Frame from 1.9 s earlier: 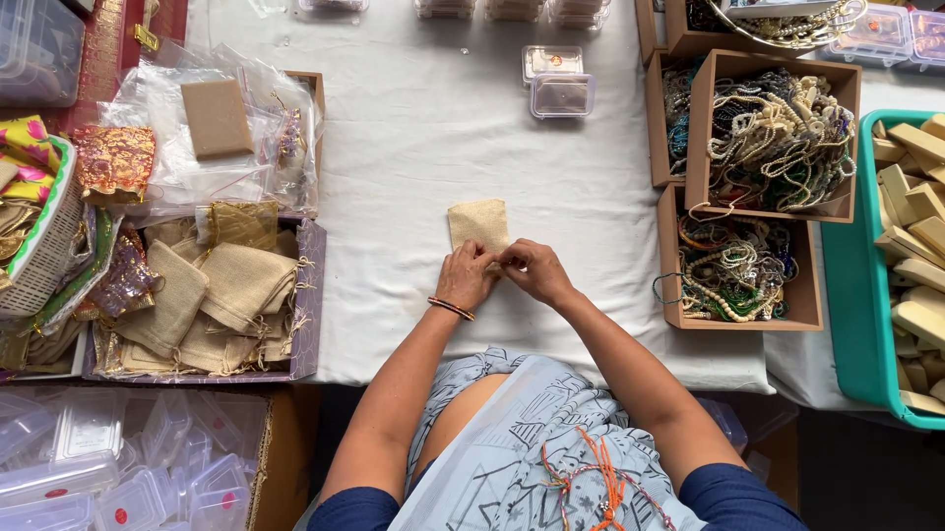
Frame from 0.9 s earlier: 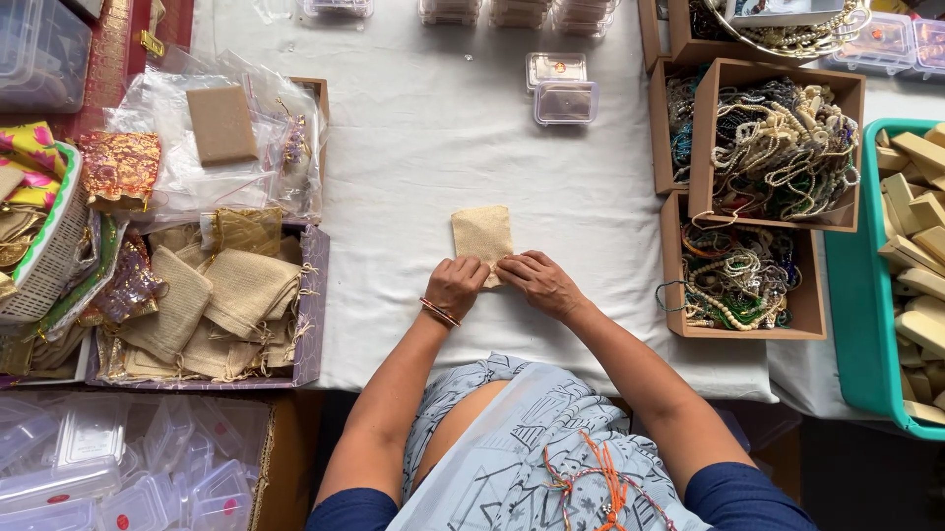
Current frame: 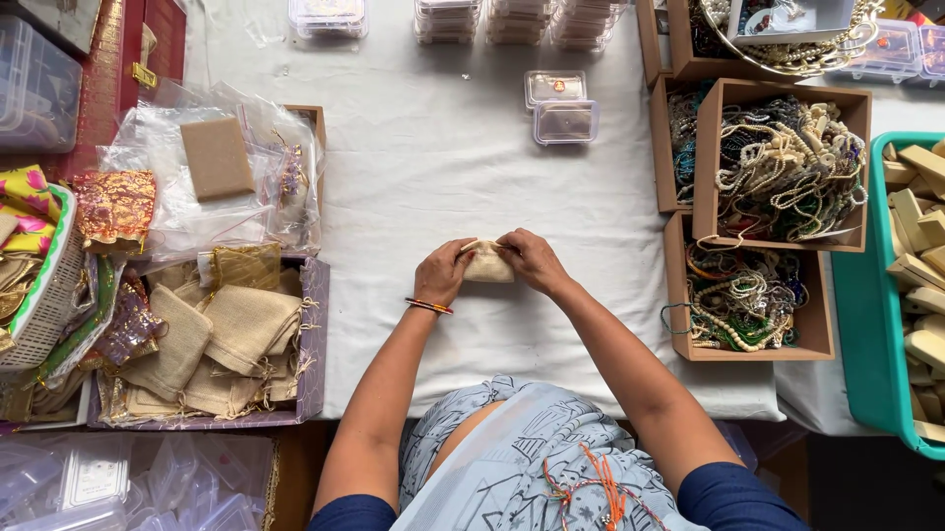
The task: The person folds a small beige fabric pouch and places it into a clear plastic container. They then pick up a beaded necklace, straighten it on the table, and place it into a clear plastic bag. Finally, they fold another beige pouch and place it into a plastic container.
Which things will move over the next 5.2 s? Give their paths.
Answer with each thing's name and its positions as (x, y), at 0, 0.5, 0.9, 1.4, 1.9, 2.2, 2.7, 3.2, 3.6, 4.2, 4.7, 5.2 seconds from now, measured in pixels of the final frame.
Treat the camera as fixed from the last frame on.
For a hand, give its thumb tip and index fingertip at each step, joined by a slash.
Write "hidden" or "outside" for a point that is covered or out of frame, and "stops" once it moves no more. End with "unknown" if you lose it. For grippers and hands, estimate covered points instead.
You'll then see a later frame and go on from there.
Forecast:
small beige fabric pouch: (487, 263) (488, 282) (493, 297) (495, 290) (499, 292) (497, 283) (499, 290) (499, 281) (500, 280) (500, 284) (496, 267) (488, 259)
left hand: (475, 251)/(475, 241) (477, 271)/(470, 261) (481, 284)/(483, 276) (486, 279)/(465, 283) (501, 286)/(482, 270) (493, 280)/(484, 268) (501, 287)/(509, 265) (497, 285)/(505, 277) (495, 283)/(503, 276) (493, 276)/(485, 266) (484, 262)/(486, 243) (487, 265)/(476, 242)
right hand: (498, 249)/(500, 250) (502, 269)/(504, 265) (512, 291)/(517, 284) (515, 279)/(515, 275) (513, 254)/(519, 252) (509, 290)/(516, 275) (512, 293)/(508, 280) (511, 289)/(516, 280) (509, 285)/(518, 279) (518, 276)/(523, 273) (502, 293)/(512, 267) (503, 285)/(502, 276)

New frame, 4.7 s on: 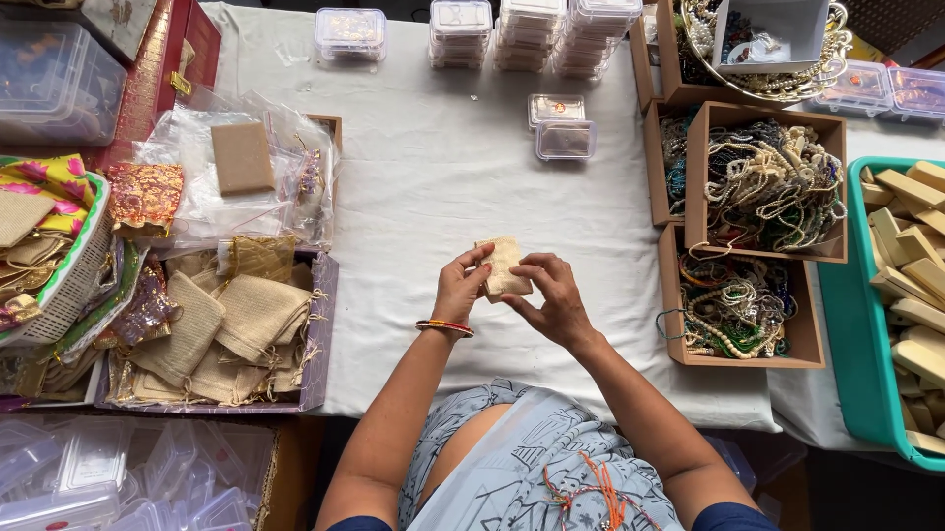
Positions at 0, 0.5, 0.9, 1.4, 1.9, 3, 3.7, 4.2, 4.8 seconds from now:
small beige fabric pouch: (502, 268) (494, 261) (481, 266) (486, 291) (499, 261) (473, 284) (475, 282) (548, 289) (499, 250)
clear plastic container with red sticker: hidden hidden hidden hidden hidden hidden (363, 298) (475, 277) (477, 269)
left hand: (490, 264)/(492, 247) (493, 267)/(482, 246) (479, 265)/(484, 252) (493, 279)/(484, 283) (485, 275)/(484, 269) (202, 485)/(145, 486) (337, 300)/(335, 281) (470, 304)/(465, 263) (475, 311)/(471, 260)
right hand: (508, 292)/(517, 267) (508, 286)/(507, 276) (496, 276)/(487, 266) (498, 278)/(496, 252) (523, 270)/(533, 251) (471, 317)/(469, 279) (484, 301)/(467, 278) (557, 302)/(549, 278) (523, 264)/(514, 257)

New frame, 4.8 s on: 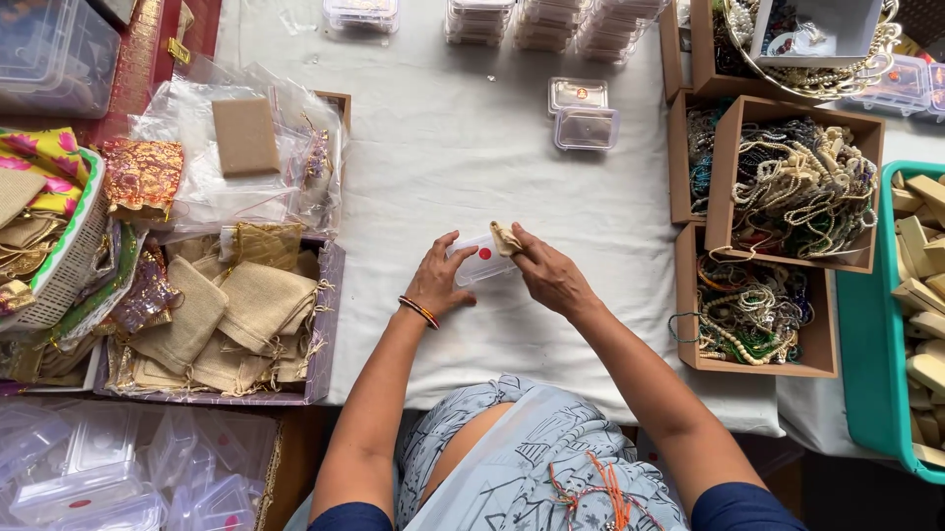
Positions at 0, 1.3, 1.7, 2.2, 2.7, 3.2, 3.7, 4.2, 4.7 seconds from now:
small beige fabric pouch: (505, 240) (506, 222) (504, 226) (520, 227) (521, 223) (502, 263) (502, 261) (505, 260) (503, 250)
clear plastic container with red sticker: (481, 258) (486, 249) (490, 243) (494, 245) (506, 264) (505, 256) (505, 253) (510, 252) (506, 260)
left hand: (477, 301)/(475, 249) (483, 261)/(470, 238) (482, 254)/(471, 239) (493, 266)/(469, 220) (489, 295)/(478, 220) (489, 293)/(482, 232) (501, 292)/(489, 242) (496, 253)/(488, 248) (496, 294)/(487, 253)
right hand: (529, 256)/(520, 248) (508, 251)/(517, 240) (506, 254)/(517, 243) (523, 255)/(534, 247) (537, 229)/(535, 203) (506, 252)/(495, 246) (520, 247)/(523, 243) (513, 258)/(515, 251) (518, 274)/(531, 235)

